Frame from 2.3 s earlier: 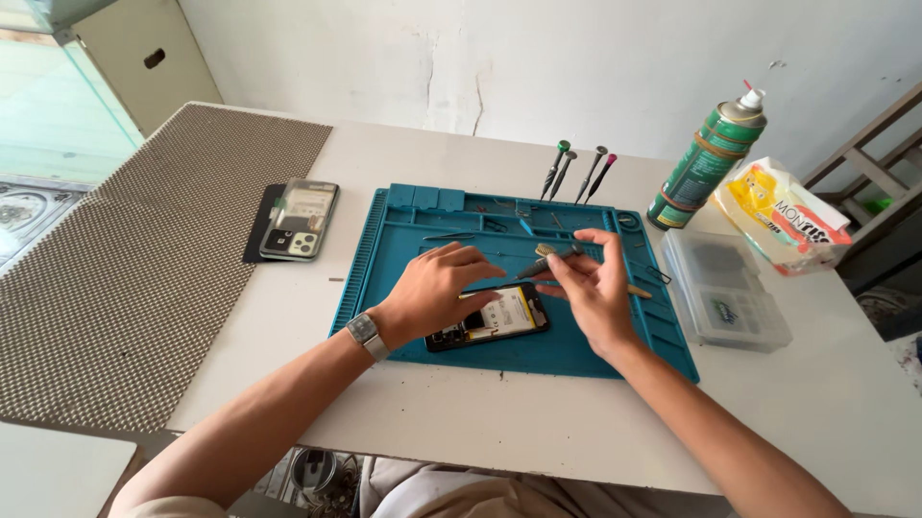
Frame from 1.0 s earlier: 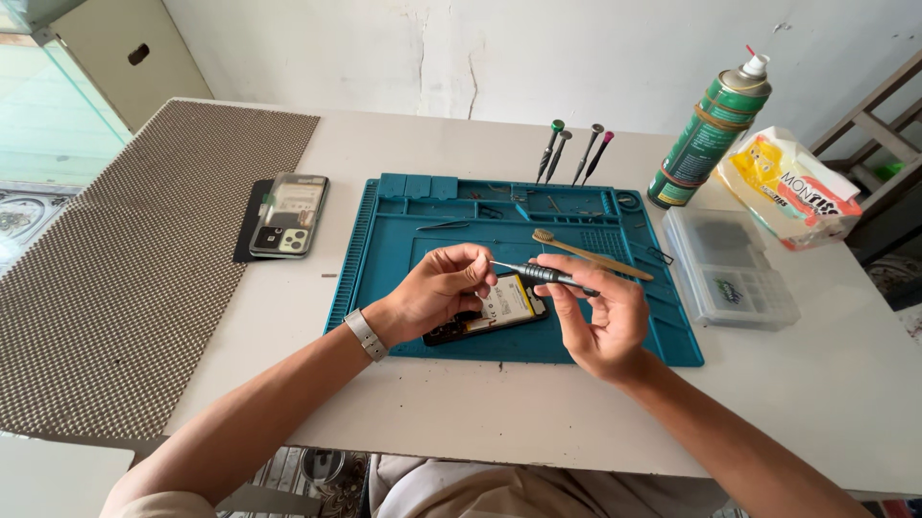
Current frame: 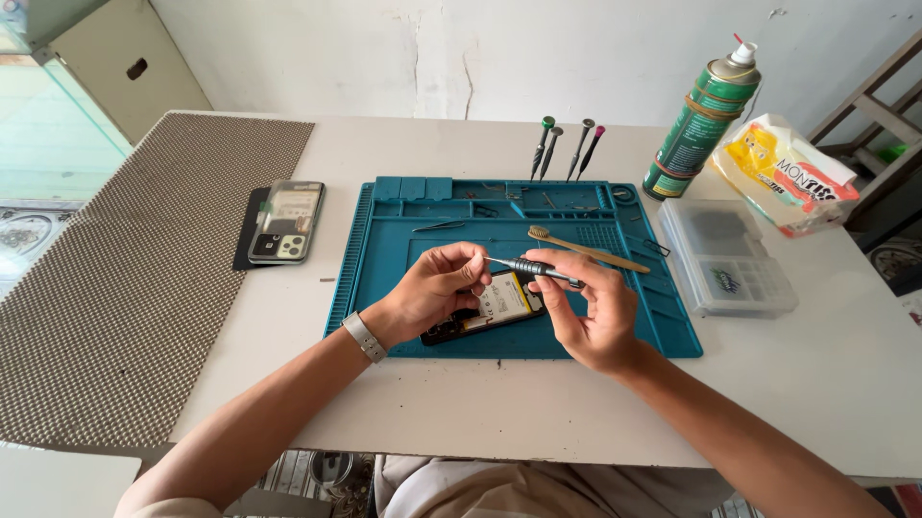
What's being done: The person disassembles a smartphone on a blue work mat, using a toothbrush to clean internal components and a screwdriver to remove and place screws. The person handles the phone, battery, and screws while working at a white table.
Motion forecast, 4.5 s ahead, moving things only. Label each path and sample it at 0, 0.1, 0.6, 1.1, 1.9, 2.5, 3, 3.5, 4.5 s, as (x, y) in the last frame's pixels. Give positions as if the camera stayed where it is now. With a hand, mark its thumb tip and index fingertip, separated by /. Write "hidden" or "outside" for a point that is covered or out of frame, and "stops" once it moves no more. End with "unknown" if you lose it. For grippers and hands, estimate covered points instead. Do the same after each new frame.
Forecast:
dark-handled precision screwdriver: (534, 268) (534, 267) (535, 268) (537, 264) (544, 255) (535, 254) (530, 257) (534, 253) (532, 245)
left hand: (478, 259)/(482, 269) (478, 260)/(482, 271) (478, 260)/(483, 269) (478, 259)/(485, 269) (490, 271)/(505, 268) (501, 360)/(505, 286) (507, 354)/(509, 285) (507, 354)/(509, 290) (508, 349)/(524, 276)
right hand: (540, 280)/(540, 257) (540, 280)/(557, 256) (541, 280)/(560, 255) (544, 275)/(561, 247) (549, 264)/(575, 232) (540, 253)/(544, 217) (536, 256)/(540, 221) (539, 252)/(545, 221) (540, 248)/(549, 213)

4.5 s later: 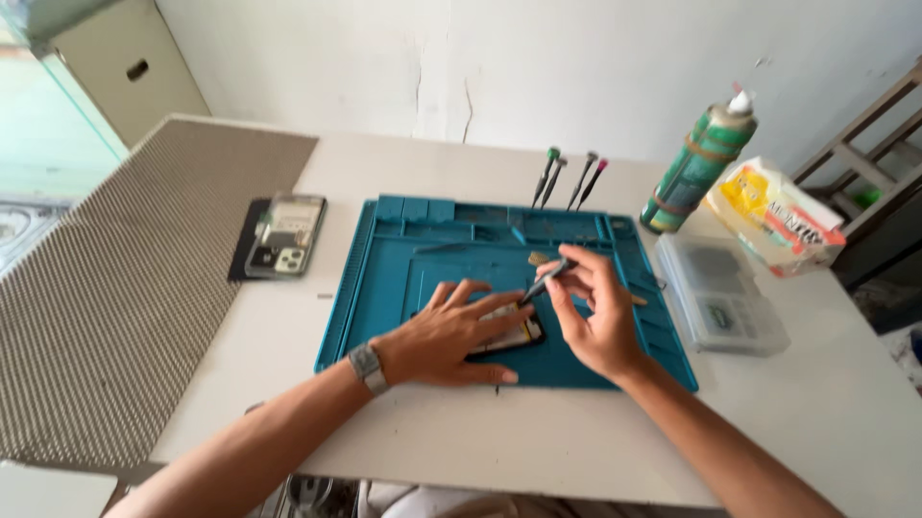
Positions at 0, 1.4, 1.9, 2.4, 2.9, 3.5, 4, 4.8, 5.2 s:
left hand: (513, 384)/(531, 309) (512, 385)/(526, 311) (512, 390)/(526, 308) (513, 389)/(527, 309) (511, 389)/(527, 311) (511, 385)/(534, 338) stops
right hand: (551, 284)/(562, 250) (554, 290)/(567, 256) (560, 286)/(575, 254) (558, 286)/(573, 254) (557, 287)/(570, 256) (555, 284)/(565, 255) (549, 288)/(557, 256) (534, 302)/(535, 258) (540, 296)/(537, 253)

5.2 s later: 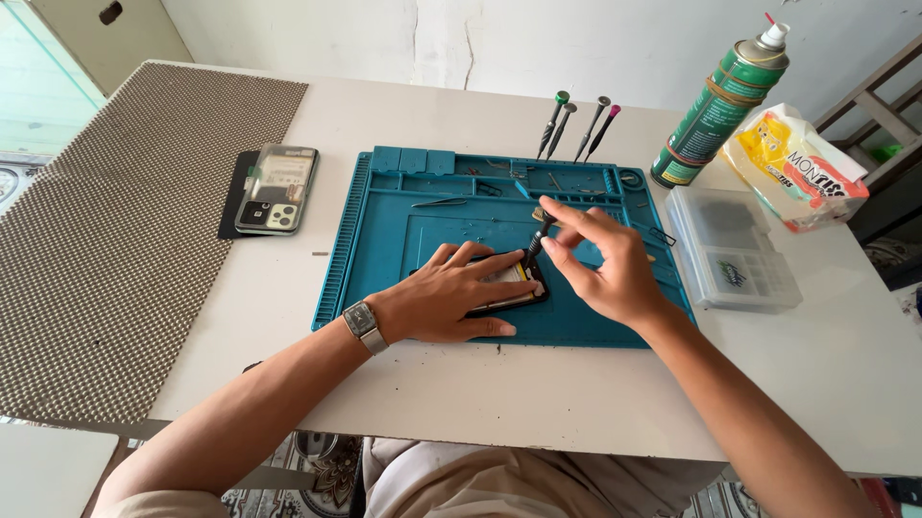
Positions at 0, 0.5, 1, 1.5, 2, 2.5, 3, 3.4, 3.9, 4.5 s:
dark-handled precision screwdriver: (539, 239) (540, 239) (539, 240) (541, 241) (537, 241) (542, 236) (591, 205) (621, 211) (608, 219) (603, 224)
left hand: (510, 337)/(535, 291) (509, 336)/(533, 291) (510, 336)/(534, 292) (511, 337)/(536, 292) (511, 337)/(536, 291) (511, 336)/(535, 293) (511, 337)/(535, 291) (506, 329)/(529, 314) stops
right hand: (546, 247)/(543, 200) (552, 243)/(547, 197) (549, 246)/(546, 196) (553, 245)/(550, 196) (544, 255)/(543, 201) (539, 260)/(547, 192) (582, 225)/(604, 161) (608, 228)/(627, 181) (594, 226)/(616, 195) (568, 166)/(584, 148)

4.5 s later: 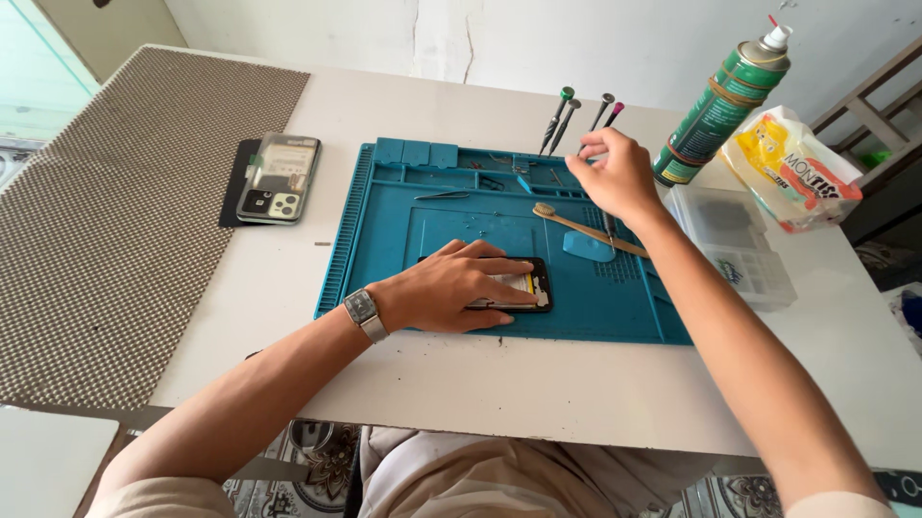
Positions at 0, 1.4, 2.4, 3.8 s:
silver precision screwdriver: (596, 119) (596, 118) (625, 147) (510, 196)
left hand: (505, 326)/(530, 305) (505, 326)/(531, 301) (513, 293)/(524, 265) (438, 225)/(447, 222)
right hand: (570, 160)/(586, 143) (585, 123)/(591, 126) (631, 150)/(614, 158) (507, 204)/(528, 169)

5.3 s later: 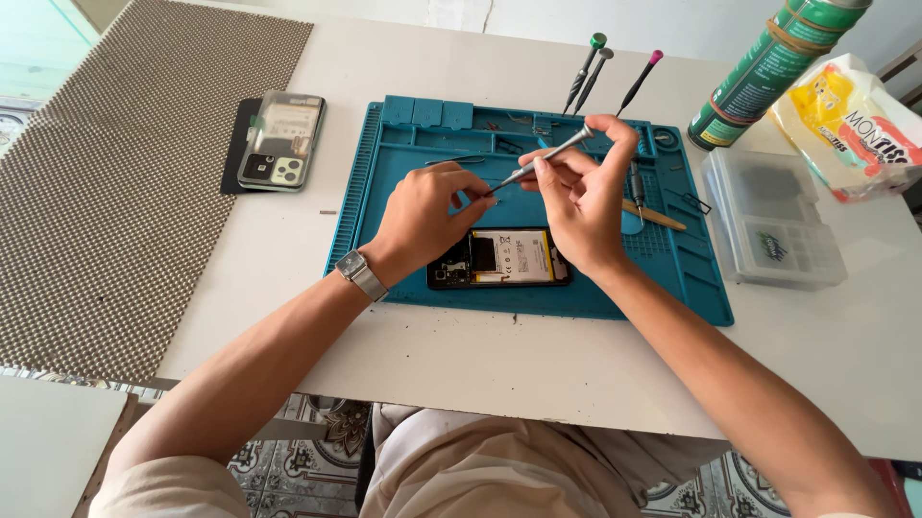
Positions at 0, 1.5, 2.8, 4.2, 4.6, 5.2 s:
silver precision screwdriver: (539, 163) (543, 163) (576, 153) (557, 168) (576, 152) (596, 180)
left hand: (490, 204)/(485, 195) (496, 209)/(489, 201) (506, 197)/(506, 191) (507, 205)/(507, 197) (525, 198)/(536, 214) (556, 214)/(554, 242)
right hand: (539, 161)/(577, 127) (538, 171)/(582, 132) (571, 161)/(629, 132) (547, 185)/(597, 144) (566, 167)/(609, 105) (584, 186)/(626, 139)

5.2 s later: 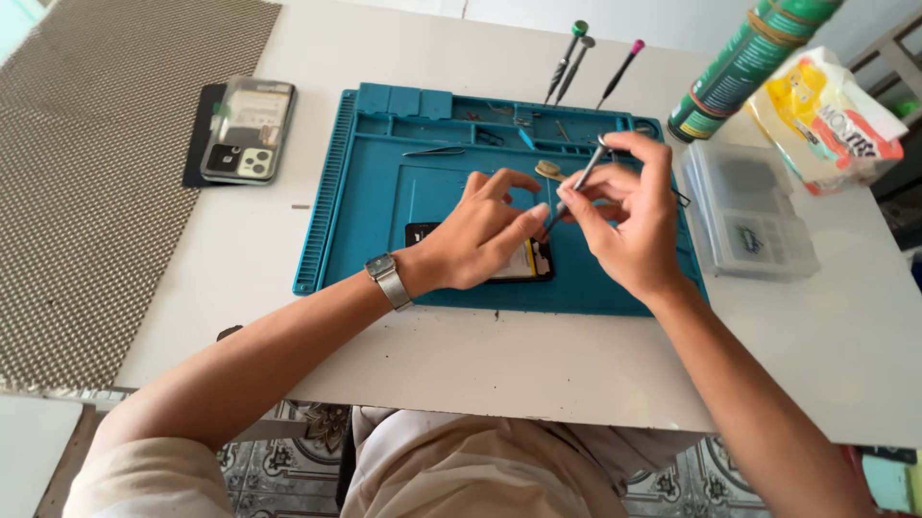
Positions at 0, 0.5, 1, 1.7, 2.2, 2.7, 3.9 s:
silver precision screwdriver: (579, 183) (570, 192) (567, 201) (568, 194) (572, 203) (577, 206) (581, 208)
left hand: (540, 217)/(537, 244) (540, 233)/(525, 262) (537, 231)/(513, 266) (547, 237)/(535, 267) (548, 237)/(533, 266) (549, 238)/(539, 263) (550, 230)/(546, 250)
right hand: (567, 188)/(609, 142) (555, 208)/(590, 159) (554, 215)/(585, 168) (555, 212)/(583, 165) (560, 221)/(593, 178) (566, 219)/(601, 177) (577, 225)/(604, 197)

